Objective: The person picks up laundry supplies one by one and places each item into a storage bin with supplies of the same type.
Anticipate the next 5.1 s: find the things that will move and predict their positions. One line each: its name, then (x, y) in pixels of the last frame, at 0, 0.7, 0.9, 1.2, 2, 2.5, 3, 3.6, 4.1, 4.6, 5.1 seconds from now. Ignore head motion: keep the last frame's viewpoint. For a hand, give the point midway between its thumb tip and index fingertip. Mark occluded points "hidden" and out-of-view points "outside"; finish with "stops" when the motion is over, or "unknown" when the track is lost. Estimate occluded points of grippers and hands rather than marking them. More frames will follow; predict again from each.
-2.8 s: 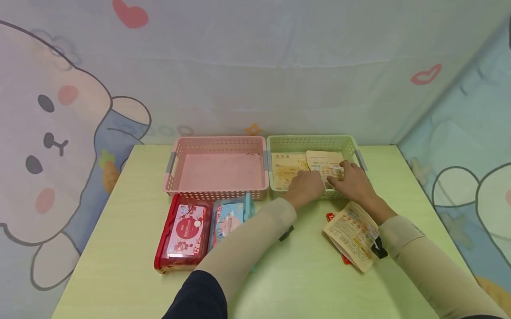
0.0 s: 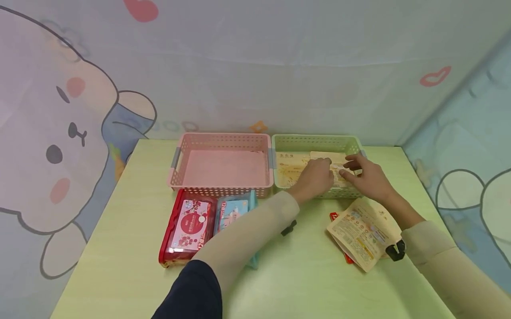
left hand: (324, 167) (332, 166) (331, 166) (335, 168) (349, 203) (343, 211) (339, 215) (338, 216) (341, 216) stops
right hand: (336, 164) (339, 163) (343, 165) (349, 166) (365, 178) (369, 184) (367, 193) (363, 206) (363, 211) (366, 211) (373, 209)

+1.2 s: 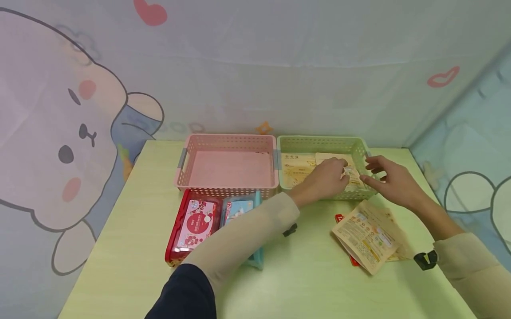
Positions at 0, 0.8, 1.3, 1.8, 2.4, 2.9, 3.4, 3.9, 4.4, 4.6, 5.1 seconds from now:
pale yellow laundry pouch: (369, 237) (369, 237) (369, 237) (369, 237) (370, 237) (370, 237) (370, 236) (372, 235) (374, 231) (376, 229) (378, 222)
left hand: (340, 170) (355, 204) (349, 212) (345, 216) (344, 218) (347, 218) (345, 217) (347, 215) (351, 210) (353, 207) (355, 202)
right hand: (354, 167) (371, 179) (376, 185) (373, 195) (369, 208) (369, 213) (372, 213) (379, 211) (383, 206) (385, 203) (385, 196)

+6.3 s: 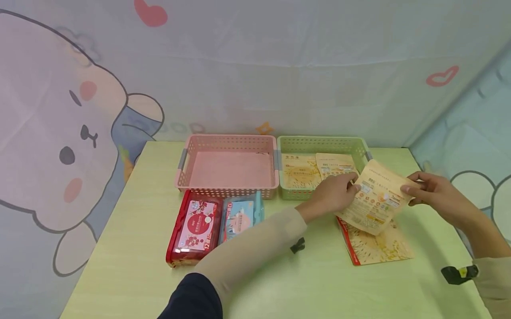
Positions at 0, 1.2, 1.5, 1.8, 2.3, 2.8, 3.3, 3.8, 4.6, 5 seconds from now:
pale yellow laundry pouch: (376, 198) (371, 178) (370, 175) (368, 172) (364, 164) (359, 157) (355, 152) (348, 146) (333, 144) (326, 145)
left hand: (350, 187) (343, 169) (341, 165) (339, 162) (334, 154) (329, 146) (325, 142) (319, 141) (305, 142) (299, 144)
right hand: (392, 187) (388, 188) (387, 184) (385, 180) (381, 172) (375, 164) (369, 158) (363, 153) (349, 148) (343, 148)

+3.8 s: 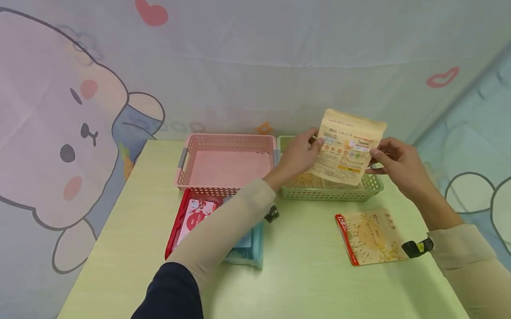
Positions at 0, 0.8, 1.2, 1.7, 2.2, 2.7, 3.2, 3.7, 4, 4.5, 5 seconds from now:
pale yellow laundry pouch: (347, 147) (332, 145) (325, 146) (322, 147) (323, 143) (321, 140) (316, 143) (312, 146) (310, 149) (310, 159) (309, 163)
left hand: (318, 142) (305, 142) (299, 144) (296, 144) (297, 140) (295, 137) (290, 140) (287, 143) (287, 143) (292, 157) (298, 163)
right hand: (362, 153) (348, 149) (342, 149) (337, 148) (339, 144) (338, 139) (331, 137) (327, 140) (325, 142) (322, 151) (319, 158)

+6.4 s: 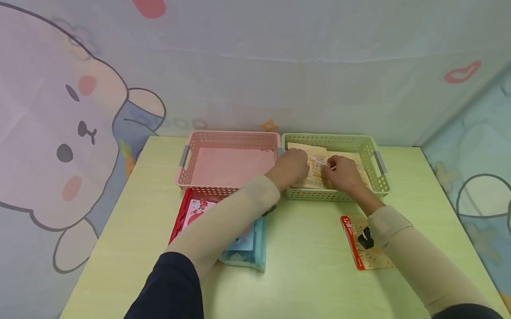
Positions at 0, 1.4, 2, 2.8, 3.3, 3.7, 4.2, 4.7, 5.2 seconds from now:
left hand: (300, 169) (299, 166) (309, 164) (306, 168) (303, 168) unknown
right hand: (319, 163) (322, 163) (321, 164) (320, 163) (319, 164) (319, 160) (320, 159) (330, 165) (346, 171)

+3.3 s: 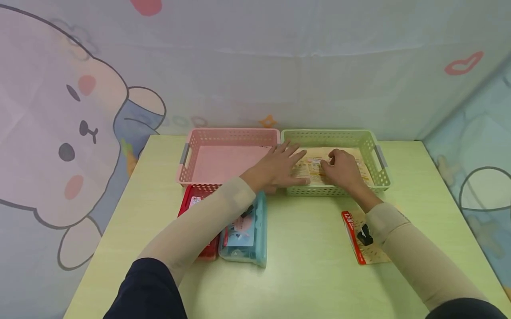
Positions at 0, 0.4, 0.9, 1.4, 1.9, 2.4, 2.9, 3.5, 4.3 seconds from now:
right hand: (319, 160) (319, 156) (320, 155) (330, 161) (346, 166) (360, 166) (376, 166) (389, 169) (382, 193)

